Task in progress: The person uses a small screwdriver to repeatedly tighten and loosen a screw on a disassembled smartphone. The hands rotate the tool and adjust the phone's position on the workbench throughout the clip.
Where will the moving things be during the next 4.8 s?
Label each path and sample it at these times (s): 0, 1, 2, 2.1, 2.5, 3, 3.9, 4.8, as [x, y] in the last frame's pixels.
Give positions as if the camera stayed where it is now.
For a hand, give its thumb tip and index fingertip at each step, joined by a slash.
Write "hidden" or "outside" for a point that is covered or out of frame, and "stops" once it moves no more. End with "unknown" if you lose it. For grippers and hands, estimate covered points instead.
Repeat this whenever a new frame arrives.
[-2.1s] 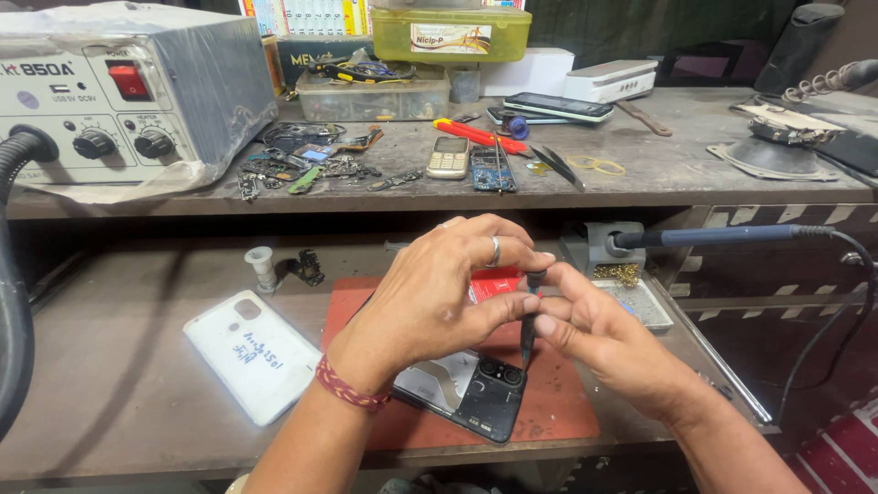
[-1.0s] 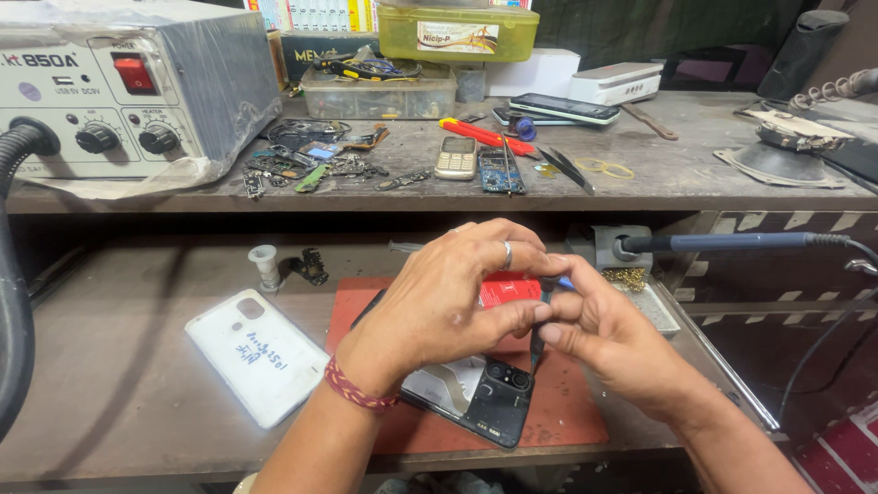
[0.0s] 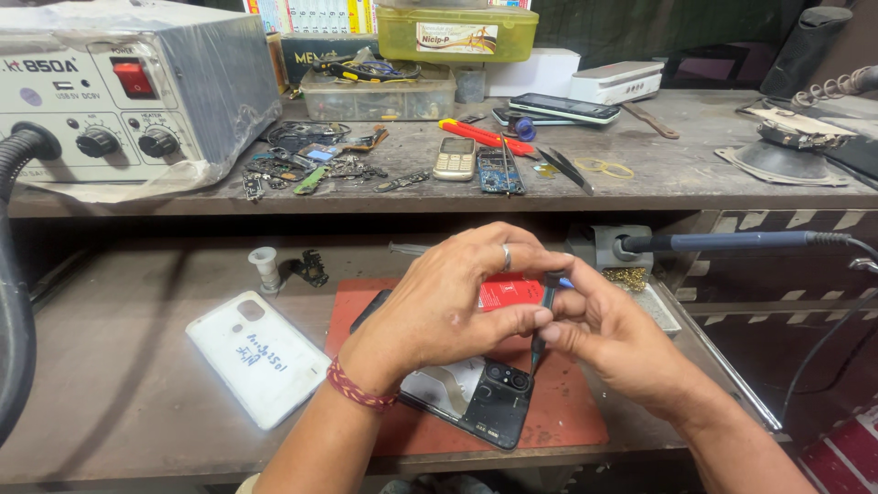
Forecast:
small black and teal screwdriver: [543, 321] [558, 317] [588, 270] [587, 268] [594, 266] [598, 260] [588, 297] [584, 322]
disassembled black smartphone: [447, 381] [449, 390] [453, 326] [453, 327] [451, 330] [441, 339] [475, 374] [472, 370]
left hand: [544, 321]/[564, 262] [503, 389]/[505, 366] [491, 333]/[513, 311] [496, 338]/[515, 313] [498, 321]/[509, 288] [493, 314]/[507, 293] [524, 365]/[548, 363] [547, 329]/[579, 292]
right hand: [540, 328]/[524, 265] [559, 323]/[546, 287] [586, 278]/[580, 255] [585, 276]/[579, 254] [590, 275]/[585, 249] [590, 266]/[589, 248] [582, 312]/[581, 297] [578, 339]/[565, 310]

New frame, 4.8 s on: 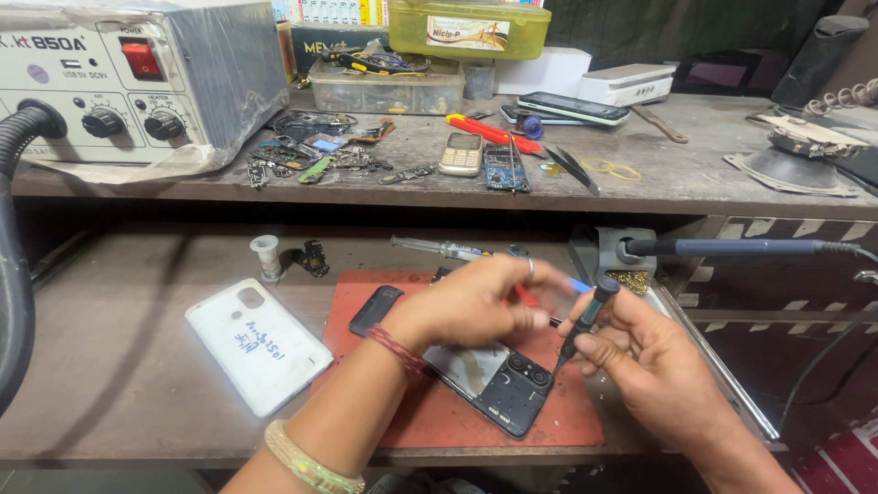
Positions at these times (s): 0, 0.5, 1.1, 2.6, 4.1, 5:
small black and teal screwdriver: [584, 321] [567, 321] [584, 320] [588, 314] [572, 313] [575, 325]
left hand: [547, 327]/[580, 291] [582, 317]/[582, 302] [608, 294]/[615, 283] [604, 325]/[591, 304] [577, 296]/[601, 289] [588, 305]/[594, 264]
right hand: [577, 338]/[566, 309] [574, 341]/[550, 328] [572, 346]/[551, 333] [568, 352]/[553, 341] [568, 339]/[550, 289] [562, 348]/[544, 332]

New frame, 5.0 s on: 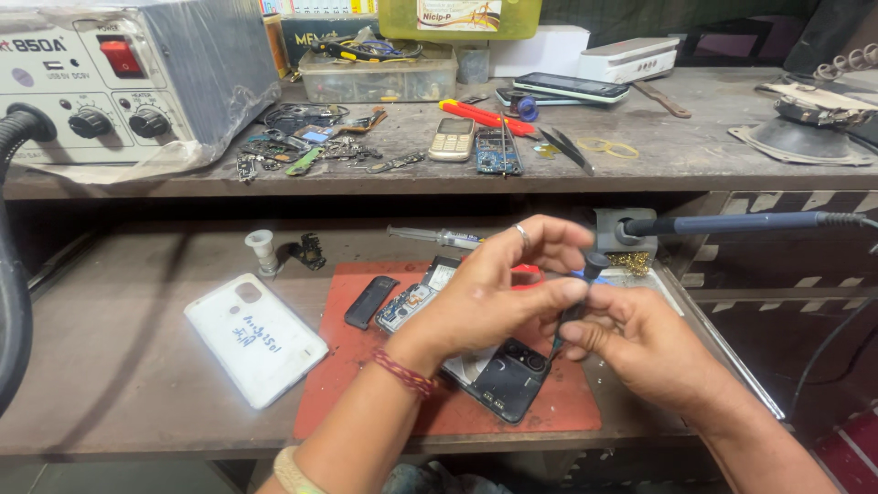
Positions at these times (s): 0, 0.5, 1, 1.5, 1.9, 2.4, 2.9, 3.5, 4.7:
left hand: [583, 289]/[589, 247] [568, 287]/[602, 262] [593, 307]/[582, 259] [575, 296]/[596, 266] [593, 314]/[597, 251] [565, 298]/[613, 247] [602, 318]/[604, 261] [573, 294]/[614, 262] [577, 296]/[619, 267]
right hand: [564, 335]/[545, 320] [562, 345]/[535, 325] [553, 337]/[554, 321] [567, 336]/[549, 334] [550, 341]/[544, 332] [563, 332]/[543, 319] [552, 340]/[546, 329] [567, 333]/[549, 326] [568, 339]/[552, 338]

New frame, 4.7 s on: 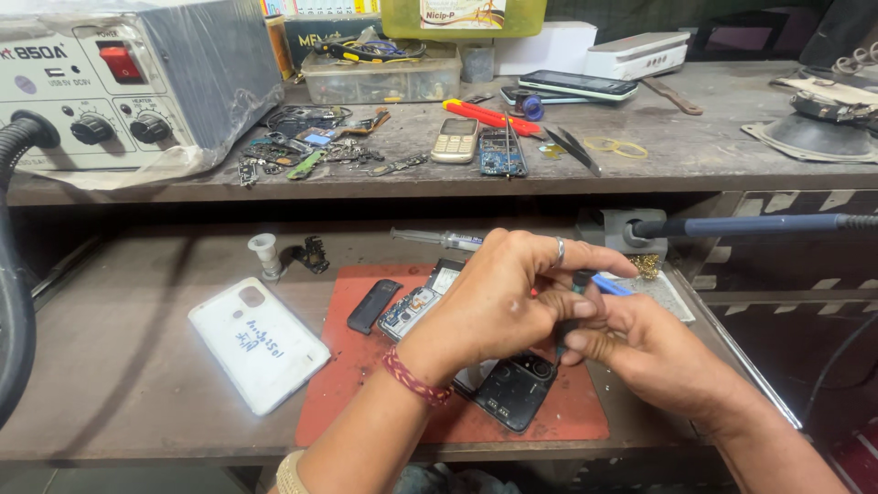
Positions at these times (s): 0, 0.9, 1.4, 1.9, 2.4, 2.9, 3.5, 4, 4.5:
small black and teal screwdriver: [568, 317] [583, 306] [567, 309] [582, 298] [565, 314] [581, 304] [577, 307] [581, 301] [574, 317]
left hand: [582, 299]/[626, 271] [598, 304]/[595, 262] [581, 303]/[552, 297] [615, 317]/[551, 298] [582, 310]/[578, 303] [624, 340]/[545, 307] [587, 298]/[585, 298] [614, 329]/[552, 303] [593, 312]/[590, 299]
right hand: [573, 343]/[557, 341] [571, 336]/[564, 335] [568, 333]/[550, 334] [560, 343]/[573, 341] [567, 333]/[550, 332] [573, 347]/[585, 356] [575, 335]/[555, 345] stops

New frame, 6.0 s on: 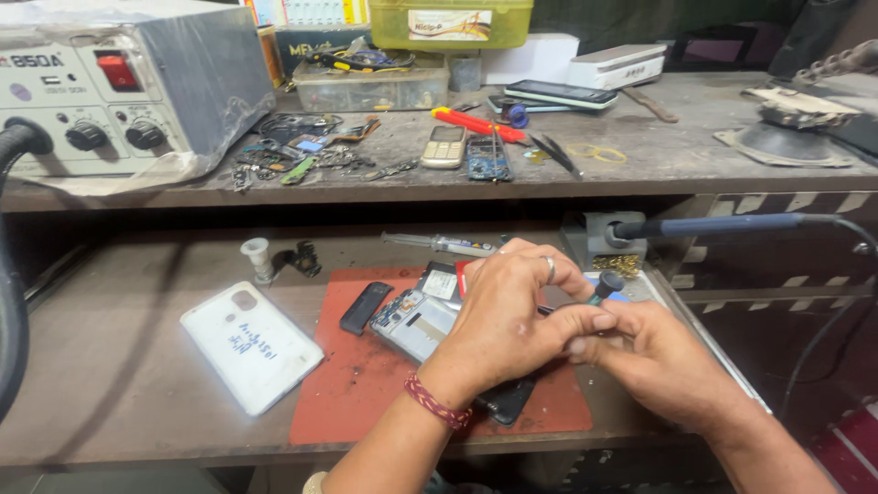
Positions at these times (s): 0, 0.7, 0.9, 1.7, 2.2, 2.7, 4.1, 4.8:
small black and teal screwdriver: [591, 305] [572, 309] [564, 305] [565, 315] [563, 300] [554, 314] [559, 298] [560, 318]
left hand: [607, 325]/[576, 298] [573, 310]/[552, 288] [545, 310]/[547, 304] [524, 355]/[527, 350] [520, 351]/[526, 350] [525, 362]/[529, 353] [478, 397]/[529, 336] [491, 386]/[502, 318]
right hand: [572, 349]/[557, 340] [565, 341]/[550, 325] [564, 332]/[547, 302] [559, 335]/[545, 320] [549, 319]/[538, 304] [555, 333]/[535, 332] [562, 322]/[542, 305] [561, 337]/[544, 321]

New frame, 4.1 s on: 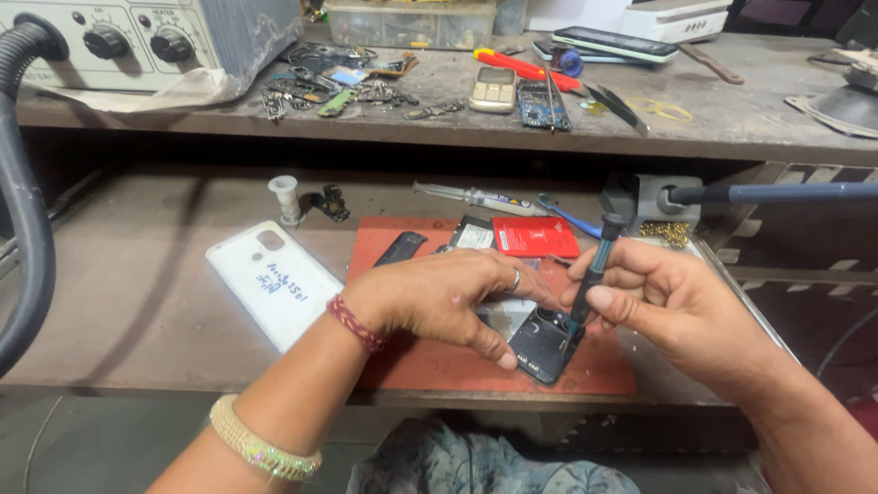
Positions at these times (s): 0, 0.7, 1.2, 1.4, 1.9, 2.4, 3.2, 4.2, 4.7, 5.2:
small black and teal screwdriver: [594, 272] [594, 293] [597, 289] [594, 291] [600, 294] [583, 294] [609, 305] [601, 294] [611, 291] [602, 300]
disassembled black smartphone: [499, 316] [487, 314] [487, 312] [487, 312] [487, 312] [472, 317] stops
left hand: [503, 371]/[559, 310] [516, 360]/[529, 291] [515, 359]/[529, 300] [515, 359]/[530, 300] [519, 353]/[537, 292] [582, 273]/[636, 245] [640, 323]/[650, 279] [609, 300]/[601, 273] [610, 268]/[619, 255] [608, 291]/[649, 263]
right hand: [596, 297]/[573, 279] [594, 313]/[574, 296] [594, 310]/[578, 290] [592, 312]/[574, 292] [594, 312]/[573, 305] [585, 309]/[560, 298] [570, 340]/[574, 343] [583, 339]/[584, 338] [589, 321]/[574, 318] [588, 334]/[570, 338]

